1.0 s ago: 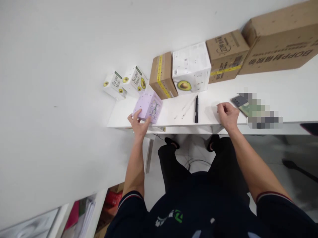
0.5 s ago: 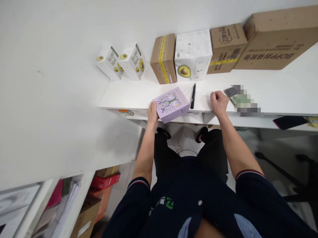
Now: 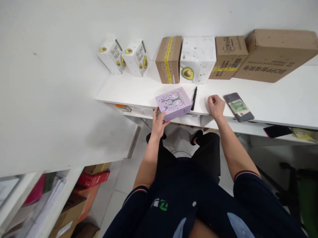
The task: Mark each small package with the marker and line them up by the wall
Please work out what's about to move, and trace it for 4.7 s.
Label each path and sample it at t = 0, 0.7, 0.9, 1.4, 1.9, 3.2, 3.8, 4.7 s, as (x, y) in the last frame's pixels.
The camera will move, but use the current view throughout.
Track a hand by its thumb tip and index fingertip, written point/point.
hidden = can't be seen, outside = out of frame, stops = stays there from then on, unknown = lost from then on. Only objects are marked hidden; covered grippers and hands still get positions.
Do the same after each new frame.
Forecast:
small purple box: (174, 104) (174, 101) (170, 100) (168, 100) (176, 108) (166, 98) (166, 95) (167, 96)
black marker: (194, 99) (194, 99) (194, 99) (194, 99) (194, 99) (199, 96) (198, 99) (210, 97)
left hand: (164, 111)/(158, 107) (162, 105)/(160, 105) (153, 97)/(158, 101) (150, 92)/(156, 99) (167, 121)/(160, 109) (164, 110)/(147, 92) (169, 112)/(151, 93) (167, 106)/(152, 88)
right hand: (210, 98)/(208, 100) (205, 98)/(201, 90) (208, 96)/(205, 91) (208, 96)/(203, 93) (210, 100)/(206, 98) (199, 99)/(196, 95) (196, 102)/(199, 93) (211, 96)/(209, 92)

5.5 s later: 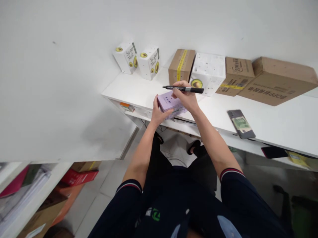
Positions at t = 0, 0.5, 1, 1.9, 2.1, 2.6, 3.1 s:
small purple box: (170, 104) (169, 105) (169, 105) (170, 103) (170, 103) (171, 103) (178, 99)
black marker: (183, 89) (179, 91) (182, 91) (185, 91) (185, 92) (188, 90) (203, 108)
left hand: (174, 111)/(158, 92) (173, 112)/(158, 94) (165, 106)/(161, 101) (163, 105)/(159, 99) (163, 105)/(159, 99) (163, 105)/(158, 99) (164, 100)/(162, 94)
right hand: (171, 87)/(174, 87) (167, 90)/(171, 94) (170, 88)/(173, 91) (172, 90)/(175, 96) (171, 91)/(174, 97) (175, 87)/(176, 93) (202, 106)/(199, 101)

